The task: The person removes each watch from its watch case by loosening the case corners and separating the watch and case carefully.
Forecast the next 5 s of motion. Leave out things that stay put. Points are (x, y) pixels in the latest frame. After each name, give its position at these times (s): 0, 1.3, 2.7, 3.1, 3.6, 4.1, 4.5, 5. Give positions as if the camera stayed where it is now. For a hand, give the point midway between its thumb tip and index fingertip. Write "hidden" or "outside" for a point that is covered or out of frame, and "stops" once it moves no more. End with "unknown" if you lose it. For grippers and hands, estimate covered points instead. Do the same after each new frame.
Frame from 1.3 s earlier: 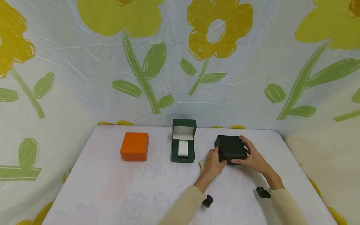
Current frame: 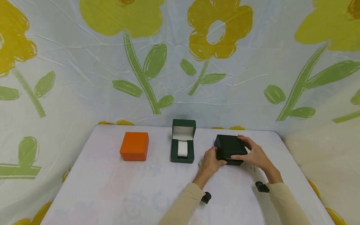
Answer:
left hand: (228, 155) (227, 156) (230, 148) (235, 150) stops
right hand: (241, 146) (244, 128) (248, 139) (242, 145) (239, 150) stops

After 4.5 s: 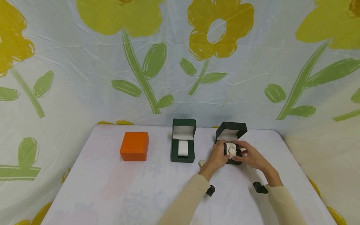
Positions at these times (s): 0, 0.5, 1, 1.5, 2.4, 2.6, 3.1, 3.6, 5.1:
gold watch with cream strap: (232, 151) (233, 152) (234, 151) (235, 150) (233, 151) (232, 152) (227, 153) (222, 156) (217, 161)
white watch cushion: (230, 149) (231, 149) (232, 148) (233, 147) (230, 149) (230, 150) (225, 151) (220, 154) (214, 159)
left hand: (234, 148) (234, 148) (236, 147) (237, 146) (235, 148) (234, 148) (229, 151) (223, 154) (216, 158)
right hand: (238, 150) (237, 150) (238, 149) (240, 148) (239, 150) (238, 151) (233, 153) (228, 155) (218, 161)

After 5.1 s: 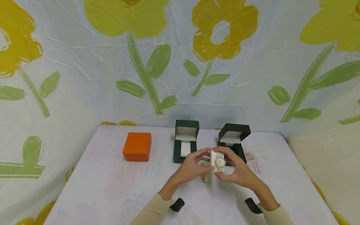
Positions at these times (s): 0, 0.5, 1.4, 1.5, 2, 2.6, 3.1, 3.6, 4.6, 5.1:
gold watch with cream strap: (220, 162) (220, 163) (220, 163) (220, 163) (222, 164) (223, 162) (225, 158) (228, 159) (243, 164) (254, 167)
white watch cushion: (217, 160) (216, 160) (215, 161) (215, 161) (214, 161) (214, 161) (213, 158) (211, 155) stops
left hand: (219, 159) (219, 159) (218, 160) (218, 161) (218, 161) (217, 161) (216, 158) (213, 155) stops
right hand: (221, 163) (221, 164) (222, 162) (222, 162) (223, 162) (224, 161) (226, 157) (230, 159) (247, 162) (256, 166)

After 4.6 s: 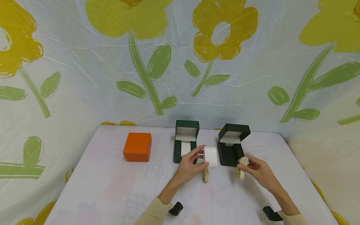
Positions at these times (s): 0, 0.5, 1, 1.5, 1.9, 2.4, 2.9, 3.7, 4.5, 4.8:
gold watch with cream strap: (243, 164) (254, 167) (259, 171) (259, 174) (260, 175) (260, 175) (261, 179) stops
white watch cushion: (210, 157) (209, 157) (209, 158) (210, 158) (210, 159) (211, 159) (213, 159) (225, 158) (231, 155) (234, 152)
left hand: (212, 155) (211, 155) (211, 156) (212, 157) (212, 157) (213, 157) (214, 156) (227, 157) (234, 153) (236, 150)
right hand: (247, 162) (256, 166) (262, 170) (262, 172) (261, 170) (264, 166) (263, 162) (252, 158) (245, 154) (245, 152)

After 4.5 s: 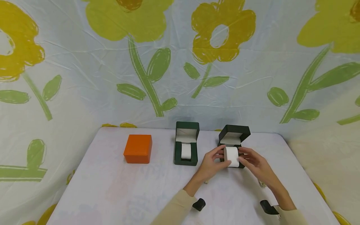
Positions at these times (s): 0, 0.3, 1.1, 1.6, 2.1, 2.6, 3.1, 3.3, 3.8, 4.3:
white watch cushion: (231, 156) (234, 153) (236, 151) (235, 151) (234, 151) stops
left hand: (234, 154) (236, 151) (239, 148) (237, 149) (236, 149) stops

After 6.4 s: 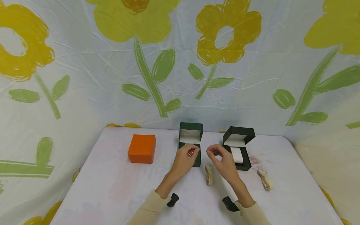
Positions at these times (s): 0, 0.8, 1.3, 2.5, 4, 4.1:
left hand: (205, 150) (187, 151) (178, 151) (152, 149) (140, 152) (141, 153)
right hand: (213, 151) (195, 152) (186, 152) (166, 149) (154, 149) (153, 149)

